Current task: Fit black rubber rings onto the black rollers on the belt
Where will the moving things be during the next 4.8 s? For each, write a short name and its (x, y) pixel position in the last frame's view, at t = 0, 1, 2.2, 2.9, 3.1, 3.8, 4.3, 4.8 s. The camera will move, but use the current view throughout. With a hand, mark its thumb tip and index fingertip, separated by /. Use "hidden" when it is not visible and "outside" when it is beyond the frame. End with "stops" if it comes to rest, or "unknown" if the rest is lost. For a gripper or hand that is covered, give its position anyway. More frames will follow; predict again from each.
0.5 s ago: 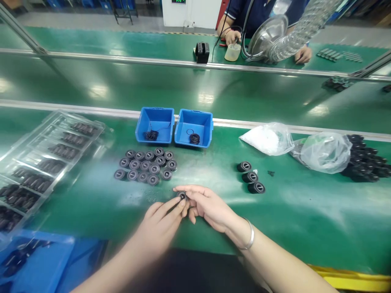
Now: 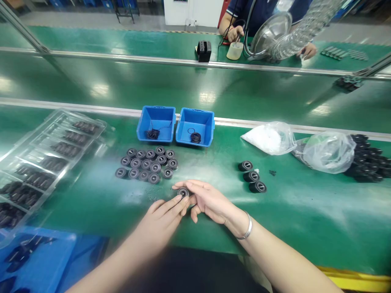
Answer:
black roller: (183, 194) (183, 194) (164, 181) stops
black roller: (246, 166) (246, 166) (243, 168) (183, 192) (186, 190) (189, 186) (189, 190) (190, 193)
thin black rubber ring: hidden hidden hidden (178, 207) (184, 196) (189, 186) (188, 189) (190, 192)
left hand: (176, 220)/(187, 214) (178, 223)/(188, 213) (168, 212)/(174, 211) (173, 207)/(181, 203) (170, 205)/(180, 200) (180, 210)/(190, 206) (180, 212)/(188, 209) (182, 219)/(191, 212)
right hand: (185, 184)/(176, 189) (184, 187)/(180, 190) (231, 172)/(241, 156) (182, 214)/(184, 215) (188, 199)/(193, 205) (190, 182)/(193, 186) (184, 184)/(186, 187) (195, 188)/(186, 184)

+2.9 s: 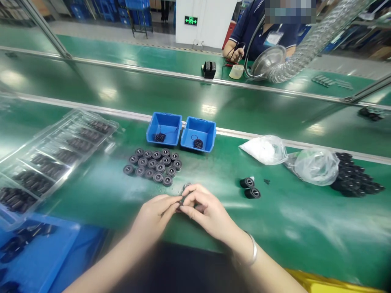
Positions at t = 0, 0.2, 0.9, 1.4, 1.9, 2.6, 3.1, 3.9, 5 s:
black roller: (186, 190) (188, 188) (191, 185) (191, 189) (192, 191) (192, 193) (192, 193) (192, 194) (176, 175)
thin black rubber ring: (181, 203) (187, 193) (191, 185) (190, 189) (191, 191) (192, 192) (192, 192) (192, 194) hidden
left hand: (176, 202)/(183, 199) (174, 201)/(182, 197) (182, 207)/(191, 204) (181, 209)/(188, 207) (183, 215)/(191, 210) (184, 215)/(191, 213) (186, 216)/(194, 213) (182, 219)/(190, 215) (178, 202)/(184, 200)
right hand: (185, 208)/(187, 210) (190, 195)/(194, 202) (192, 182)/(195, 186) (186, 184)/(188, 187) (196, 188)/(188, 184) (192, 187)/(185, 188) (194, 184)/(187, 184) (193, 186)/(189, 187) (249, 184)/(251, 175)

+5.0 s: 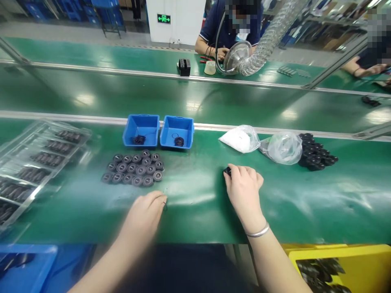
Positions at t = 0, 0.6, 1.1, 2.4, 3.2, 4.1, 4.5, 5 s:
black roller: (227, 172) (169, 191) (171, 191) stops
thin black rubber ring: (165, 204) (166, 203) (171, 190) stops
left hand: (160, 202)/(167, 199) (163, 203)/(170, 202) (160, 207)/(164, 202) (168, 220)/(173, 213) (169, 221)/(175, 214) (169, 224)/(177, 211) (170, 225)/(177, 211) (170, 224)/(178, 208)
right hand: (227, 173)/(229, 164) (170, 205)/(170, 202) (173, 187)/(177, 194) (169, 185)/(169, 189) (176, 187)/(167, 188) (175, 189)/(168, 188) (175, 189)/(167, 190) (176, 189)/(171, 187)

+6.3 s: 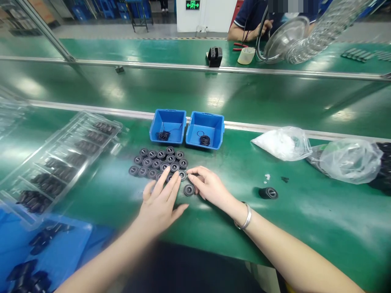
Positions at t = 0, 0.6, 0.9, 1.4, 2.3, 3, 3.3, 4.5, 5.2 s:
black roller: (189, 190) (189, 190) (189, 190) (188, 189) (187, 189) (187, 189) (188, 189) (179, 184) (179, 184)
black roller: (268, 193) (268, 193) (268, 193) (268, 193) (268, 193) (268, 193) (268, 193) (206, 193) (200, 207)
left hand: (185, 201)/(182, 177) (183, 198)/(179, 174) (186, 198)/(185, 177) (188, 215)/(192, 196) (185, 213)/(188, 194) (184, 212)/(191, 195) (185, 212)/(190, 195) (209, 202)/(208, 183) (198, 219)/(206, 203)
right hand: (189, 176)/(186, 175) (189, 175)/(185, 175) (186, 175)/(185, 175) (192, 177)/(188, 175) (186, 189)/(184, 184) (186, 185)/(185, 185) (186, 184)/(185, 186) (202, 137)/(205, 137) (197, 132)/(198, 132)

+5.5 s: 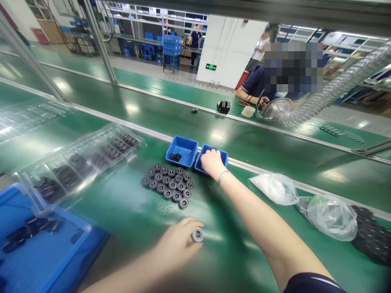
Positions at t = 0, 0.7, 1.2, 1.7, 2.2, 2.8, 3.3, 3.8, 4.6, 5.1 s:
thin black rubber ring: hidden (201, 223) (201, 228) (200, 227) (199, 226) (200, 229) (201, 229) (202, 229) (199, 233) (198, 233)
left hand: (196, 246)/(204, 230) (200, 243)/(203, 227) (201, 246)/(202, 228) (200, 233)/(203, 227) (204, 233)/(201, 229) (202, 233)/(201, 227) (203, 232)/(202, 227) (200, 229)/(201, 225) (198, 241)/(200, 234) (195, 241)/(202, 236)
right hand: (204, 162)/(204, 161) (204, 225)/(207, 234) (200, 228)/(206, 237) (201, 229)/(206, 233) (194, 223)/(199, 221) (207, 228)/(200, 220) (204, 225)/(199, 219) (204, 225)/(201, 220) (203, 234)/(196, 223) (201, 235)/(196, 224)

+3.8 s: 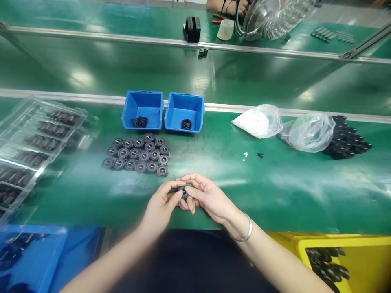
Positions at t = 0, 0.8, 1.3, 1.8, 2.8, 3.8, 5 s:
left hand: (183, 191)/(185, 186) (184, 201)/(186, 194) (181, 202)/(188, 195) (180, 202)/(189, 195) (178, 198)/(186, 193) (182, 192)/(182, 181) (146, 181)/(142, 139)
right hand: (185, 188)/(182, 182) (185, 197)/(178, 187) (183, 198)/(179, 188) (180, 202)/(179, 188) (178, 200)/(177, 186) (187, 182)/(184, 176) (151, 184)/(141, 142)

